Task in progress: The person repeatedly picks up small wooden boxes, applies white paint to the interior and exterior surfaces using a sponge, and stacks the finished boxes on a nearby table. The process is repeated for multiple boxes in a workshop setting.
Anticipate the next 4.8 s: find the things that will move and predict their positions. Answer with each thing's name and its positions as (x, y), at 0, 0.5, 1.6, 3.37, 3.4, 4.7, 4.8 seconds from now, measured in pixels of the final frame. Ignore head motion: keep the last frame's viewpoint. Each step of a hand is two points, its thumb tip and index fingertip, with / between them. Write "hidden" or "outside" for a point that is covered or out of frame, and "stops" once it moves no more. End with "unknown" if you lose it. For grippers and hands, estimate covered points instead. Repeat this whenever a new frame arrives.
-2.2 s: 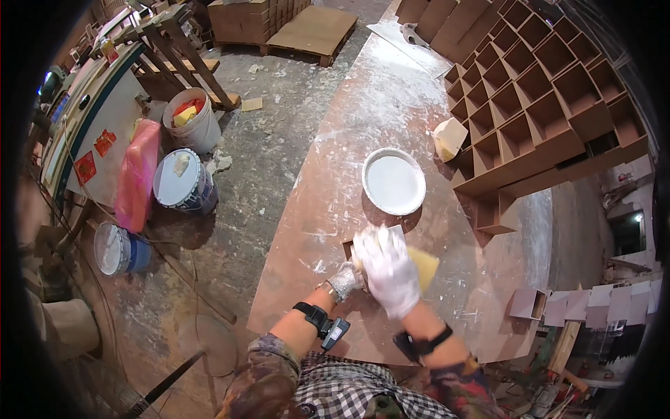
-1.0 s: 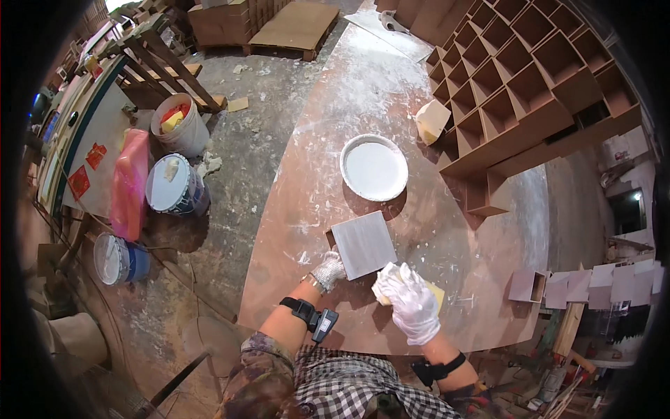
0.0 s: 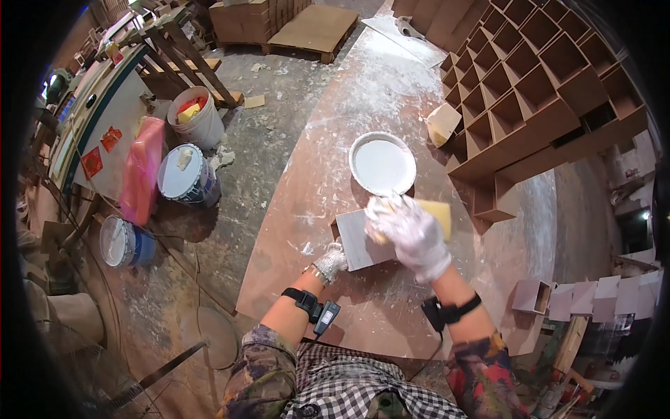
small open wooden box: hidden hidden (372, 253) (370, 288) (373, 288) (367, 282) (364, 282)
yellow sponge with paint-soaked rag: (415, 220) (417, 272) (437, 299) (408, 286) (412, 275) (410, 286) (411, 282)
right hand: (390, 228)/(376, 216) (401, 282)/(389, 270) (443, 306)/(437, 291) (410, 297)/(417, 274) (413, 286)/(419, 262) (402, 292)/(405, 265) (403, 291)/(407, 264)

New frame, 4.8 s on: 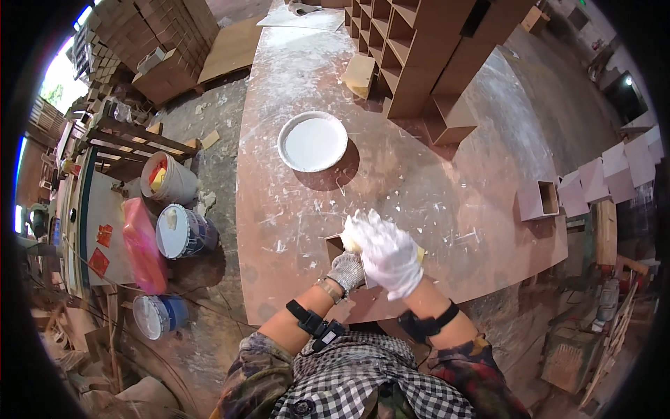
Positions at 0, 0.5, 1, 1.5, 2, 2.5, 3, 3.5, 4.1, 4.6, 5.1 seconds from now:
small open wooden box: (351, 256) (360, 257) (360, 255) (359, 250) (361, 255) (375, 250) (365, 247) (352, 251) (359, 249) (359, 248) (351, 222)
yellow sponge with paint-soaked rag: (371, 240) (398, 234) (412, 289) (390, 289) (375, 227) (403, 300) (418, 237) (366, 219) (385, 228) (429, 281) (433, 289)
left hand: (377, 269)/(371, 249) (370, 263)/(362, 252) (365, 263)/(357, 251) (368, 265)/(361, 247) (370, 262)/(362, 245) (385, 260)/(377, 251) (379, 256)/(374, 247) (370, 256)/(376, 245) (375, 256)/(374, 249) (369, 259)/(375, 249) (362, 232)/(359, 216)
right hand: (368, 251)/(356, 225) (405, 241)/(397, 220) (419, 298)/(415, 277) (381, 297)/(372, 274) (383, 234)/(368, 215) (421, 304)/(401, 292) (432, 245)/(416, 227) (365, 224)/(350, 218) (395, 230)/(376, 216) (442, 286)/(427, 271) (452, 265)/(446, 249)

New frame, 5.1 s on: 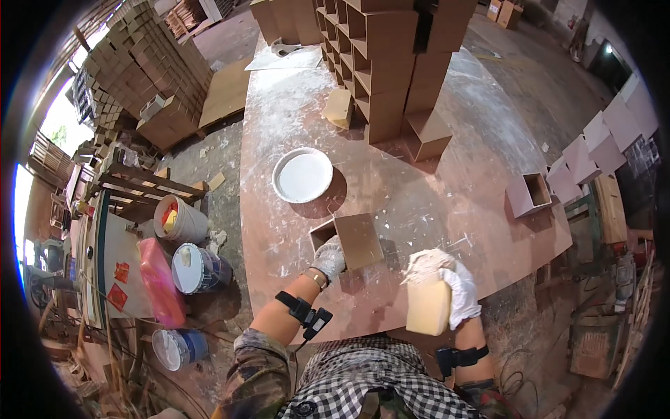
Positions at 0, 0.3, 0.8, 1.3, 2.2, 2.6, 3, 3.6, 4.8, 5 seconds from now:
small open wooden box: (348, 243) (350, 247) (363, 261) (361, 262) (366, 237) (366, 238) (371, 238) (369, 237) (340, 267) (340, 268)
yellow sponge with paint-soaked rag: (427, 295) (416, 296) (419, 243) (426, 272) (422, 275) (430, 258) (407, 280) (397, 291) (367, 274) (354, 247)
left hand: (358, 251)/(355, 237) (357, 253)/(355, 243) (376, 271)/(367, 261) (374, 271)/(365, 260) (377, 241)/(375, 241) (370, 240)/(370, 239) (373, 239)/(381, 241) (378, 244)/(380, 240) (351, 272)/(345, 264) (354, 274)/(348, 262)
right hand: (443, 270)/(436, 256) (426, 272)/(421, 259) (400, 250)/(389, 234) (407, 280)/(397, 262) (424, 285)/(425, 262) (398, 249)/(400, 227) (388, 277)/(388, 252) (401, 300)/(396, 279) (377, 282)/(361, 266) (358, 251)/(345, 237)

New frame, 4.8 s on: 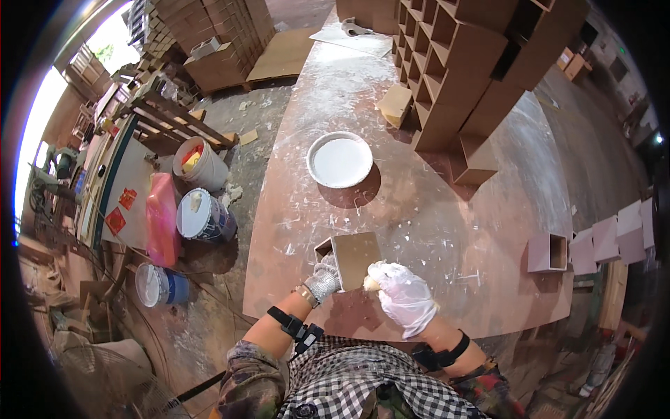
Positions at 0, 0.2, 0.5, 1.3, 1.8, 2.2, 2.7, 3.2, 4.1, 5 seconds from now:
yellow sponge with paint-soaked rag: (377, 280) (373, 249) (377, 279) (370, 263) (364, 277) (357, 236) (403, 246) (398, 309) (374, 304) (403, 302)
left hand: (359, 271)/(355, 261) (360, 274)/(358, 259) (367, 284)/(360, 268) (377, 280)/(370, 253) (380, 285)/(381, 263) (376, 280)/(376, 254) (373, 271)/(369, 257) (371, 273)/(364, 260) (359, 266)/(356, 253) (355, 266)/(353, 252)
right hand: (383, 291)/(374, 270) (375, 253)/(367, 235) (384, 284)/(375, 262) (377, 270)/(368, 250) (370, 284)/(357, 264) (366, 252)/(352, 231) (411, 258)/(400, 234) (407, 317)/(398, 297) (382, 305)/(365, 296) (409, 307)/(398, 293)

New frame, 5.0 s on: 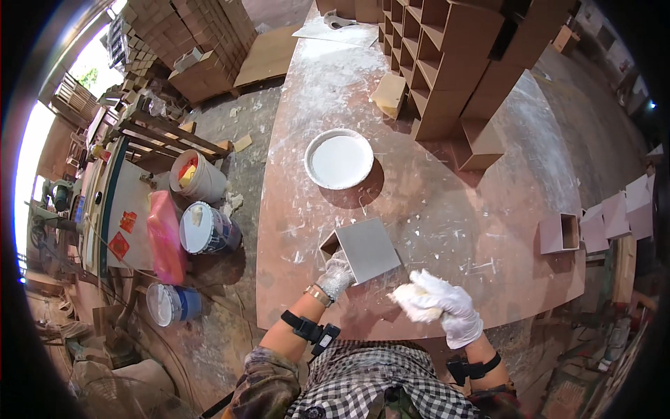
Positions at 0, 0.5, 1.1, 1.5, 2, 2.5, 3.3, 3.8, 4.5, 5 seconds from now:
small open wooden box: (361, 251) (350, 260) (342, 244) (346, 246) (348, 244) (349, 243) (348, 243) (351, 243) (357, 241) (359, 242)
yellow sponge with paint-soaked rag: (418, 303) (408, 279) (399, 241) (421, 261) (401, 251) (364, 252) (366, 237) (381, 253) (370, 217) (364, 217)
left hand: (364, 267)/(361, 253) (345, 260)/(344, 250) (333, 245)/(333, 241) (343, 246)/(339, 245) (353, 248)/(346, 239) (357, 251)/(351, 238) (363, 248)/(357, 241) (366, 250)/(358, 238) (373, 249)/(365, 238) (374, 248)/(368, 241)
right hand: (424, 307)/(412, 295) (421, 250)/(414, 237) (415, 216)/(408, 204) (427, 242)/(420, 229) (403, 233)/(397, 223) (368, 269)/(366, 243) (369, 236)/(362, 227) (382, 250)/(376, 238) (369, 220)/(361, 214) (360, 215)/(355, 200)

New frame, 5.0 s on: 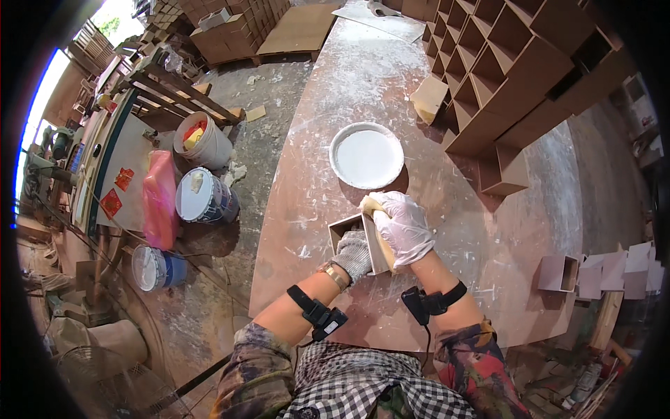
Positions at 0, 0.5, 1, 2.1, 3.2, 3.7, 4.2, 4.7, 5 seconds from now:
small open wooden box: (363, 245) (359, 245) (361, 243) (353, 235) (371, 268) (382, 252) (400, 247) (421, 249) (410, 244)
yellow sponge with paint-soaked rag: (378, 225) (368, 226) (403, 232) (382, 256) (439, 294) (419, 342) (440, 368) (468, 350) (473, 263)
left hand: (378, 255)/(372, 246) (380, 252)/(375, 233) (370, 254)/(362, 241) (364, 249)/(364, 238) (373, 253)/(386, 248) (375, 237)/(386, 241) (419, 228)/(429, 241) (423, 252)/(420, 245) (417, 245)/(421, 241)
right hand: (375, 223)/(371, 206) (366, 231)/(361, 210) (418, 241)/(405, 222) (378, 277)/(362, 269) (442, 301)/(441, 289) (406, 347)/(397, 340) (444, 375)/(449, 358) (478, 345)/(478, 329) (476, 264)/(475, 247)

